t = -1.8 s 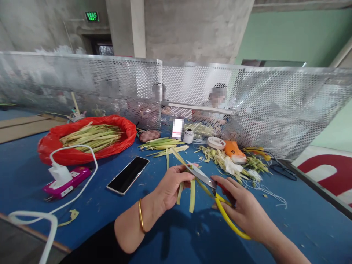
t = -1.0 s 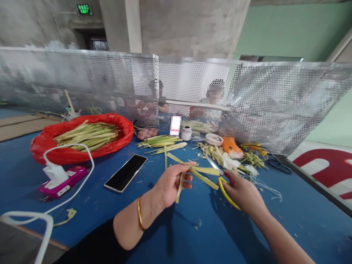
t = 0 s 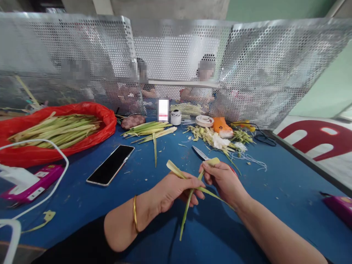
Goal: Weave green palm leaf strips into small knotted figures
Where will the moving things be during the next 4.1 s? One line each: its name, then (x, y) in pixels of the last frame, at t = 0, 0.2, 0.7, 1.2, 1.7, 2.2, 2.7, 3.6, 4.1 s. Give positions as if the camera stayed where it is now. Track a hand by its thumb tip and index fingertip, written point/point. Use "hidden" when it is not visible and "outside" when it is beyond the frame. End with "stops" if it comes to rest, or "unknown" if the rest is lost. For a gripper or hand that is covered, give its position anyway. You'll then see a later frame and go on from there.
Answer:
knotted green palm leaf figure: (196, 184) (193, 180) (190, 165) (190, 166) (188, 168) (204, 176) (200, 183) (189, 172) (190, 172)
left hand: (205, 181)/(203, 187) (200, 173)/(200, 178) (195, 168)/(195, 162) (193, 167)/(192, 166) (192, 165)/(190, 166) (194, 162)/(186, 153) (206, 187)/(201, 198) (188, 170)/(193, 171) (195, 171)/(197, 167)
right hand: (200, 162)/(200, 172) (205, 159)/(204, 164) (189, 179)/(194, 194) (198, 169)/(195, 165) (193, 174)/(198, 187) (202, 162)/(212, 173) (196, 175)/(199, 181) (197, 180)/(194, 182) (198, 177)/(191, 178)

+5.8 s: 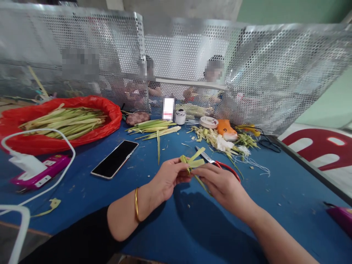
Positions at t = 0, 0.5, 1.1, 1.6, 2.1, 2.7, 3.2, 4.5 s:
knotted green palm leaf figure: (189, 165) (199, 170) (198, 170) (196, 171) (195, 171) (196, 172) (196, 173) (197, 175)
left hand: (192, 166)/(193, 162) (201, 176)/(204, 175) (204, 175)/(202, 171) (196, 173)/(195, 167) (198, 175)/(192, 169) (196, 176)/(193, 170) (201, 175)/(194, 171) (202, 182)/(198, 173)
right hand: (205, 176)/(192, 173) (202, 171)/(200, 173) (200, 170)/(205, 176) (198, 174)/(200, 172) (200, 171)/(199, 174) (199, 173)/(204, 182) (200, 173)/(202, 182) (202, 176)/(204, 169)

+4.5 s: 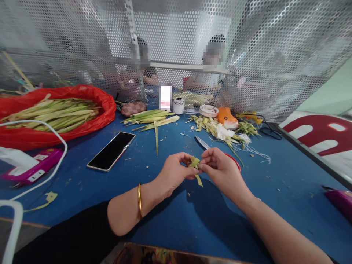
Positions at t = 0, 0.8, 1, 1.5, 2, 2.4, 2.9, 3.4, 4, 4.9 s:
knotted green palm leaf figure: (196, 165) (203, 179) (204, 180) (202, 177) (196, 169) (191, 152) (195, 153) (193, 152) (192, 155) (194, 157)
left hand: (201, 171)/(197, 163) (205, 188)/(207, 187) (213, 185)/(210, 186) (216, 184)/(210, 184) (207, 174)/(203, 175) (195, 153)/(196, 153) (203, 160)/(199, 153) (203, 158)/(197, 150) (200, 157)/(196, 145) (202, 157)/(199, 162)
right hand: (201, 166)/(203, 158) (202, 158)/(204, 163) (200, 159)/(202, 163) (203, 156)/(202, 158) (200, 155)/(204, 160) (218, 148)/(216, 155) (186, 166)/(186, 164) (187, 170)/(189, 175) (202, 158)/(205, 163) (197, 162)/(202, 175)

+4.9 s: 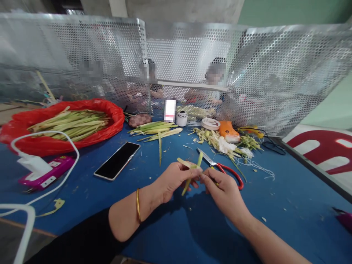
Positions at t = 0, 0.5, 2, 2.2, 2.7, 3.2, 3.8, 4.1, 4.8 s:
knotted green palm leaf figure: (196, 170) (191, 167) (203, 183) (206, 193) (204, 195) (207, 198) (206, 201) (206, 204) (202, 184)
left hand: (205, 170)/(202, 175) (198, 164)/(193, 167) (208, 175)/(209, 191) (214, 185)/(212, 203) (214, 196)/(210, 212) (221, 198)/(210, 217) (219, 204)/(216, 214) (222, 207)/(215, 216) (208, 176)/(212, 189)
right hand: (200, 174)/(205, 188) (200, 175)/(204, 188) (210, 163)/(210, 157) (203, 172)/(200, 175) (200, 179)/(202, 183) (200, 175)/(202, 179) (197, 181)/(199, 187) (196, 183)/(196, 189) (203, 170)/(203, 177)

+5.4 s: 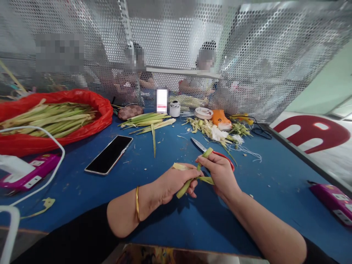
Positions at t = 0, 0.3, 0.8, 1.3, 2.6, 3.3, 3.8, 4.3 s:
knotted green palm leaf figure: (197, 173) (190, 157) (191, 155) (188, 156) (190, 156) (191, 157) (191, 159) (196, 163)
left hand: (205, 171)/(201, 177) (194, 156)/(198, 158) (198, 157)/(198, 152) (193, 159)/(193, 152) (196, 157)/(191, 147) (191, 154)/(191, 157) (195, 156)/(194, 159) (201, 161)/(196, 172)
right hand: (196, 157)/(197, 161) (208, 147)/(206, 152) (188, 165)/(190, 175) (188, 170)/(192, 181) (188, 168)/(194, 183) (194, 160)/(196, 171) (193, 166)/(197, 178) (198, 154)/(202, 164)

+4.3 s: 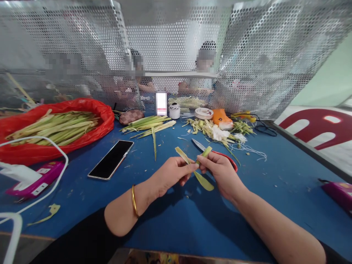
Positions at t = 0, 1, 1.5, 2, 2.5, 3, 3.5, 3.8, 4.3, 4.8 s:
knotted green palm leaf figure: (196, 165) (198, 175) (201, 171) (191, 163) (202, 171) (194, 164) (197, 165) (196, 166) (199, 163) (198, 162)
left hand: (201, 163)/(196, 174) (205, 177)/(194, 190) (203, 165)/(199, 180) (196, 161)/(195, 163) (205, 179)/(209, 175) (192, 168)/(196, 160) (188, 165)/(192, 165) (188, 163)/(187, 167) (190, 159)/(188, 163) (191, 158)/(191, 164)
right hand: (198, 156)/(202, 165) (192, 165)/(196, 174) (202, 153)/(199, 156) (194, 165)/(199, 175) (199, 157)/(203, 162) (194, 169)/(191, 157) (193, 166)/(193, 168) (192, 167)/(192, 172) (194, 163)/(206, 171) (209, 146)/(198, 159)

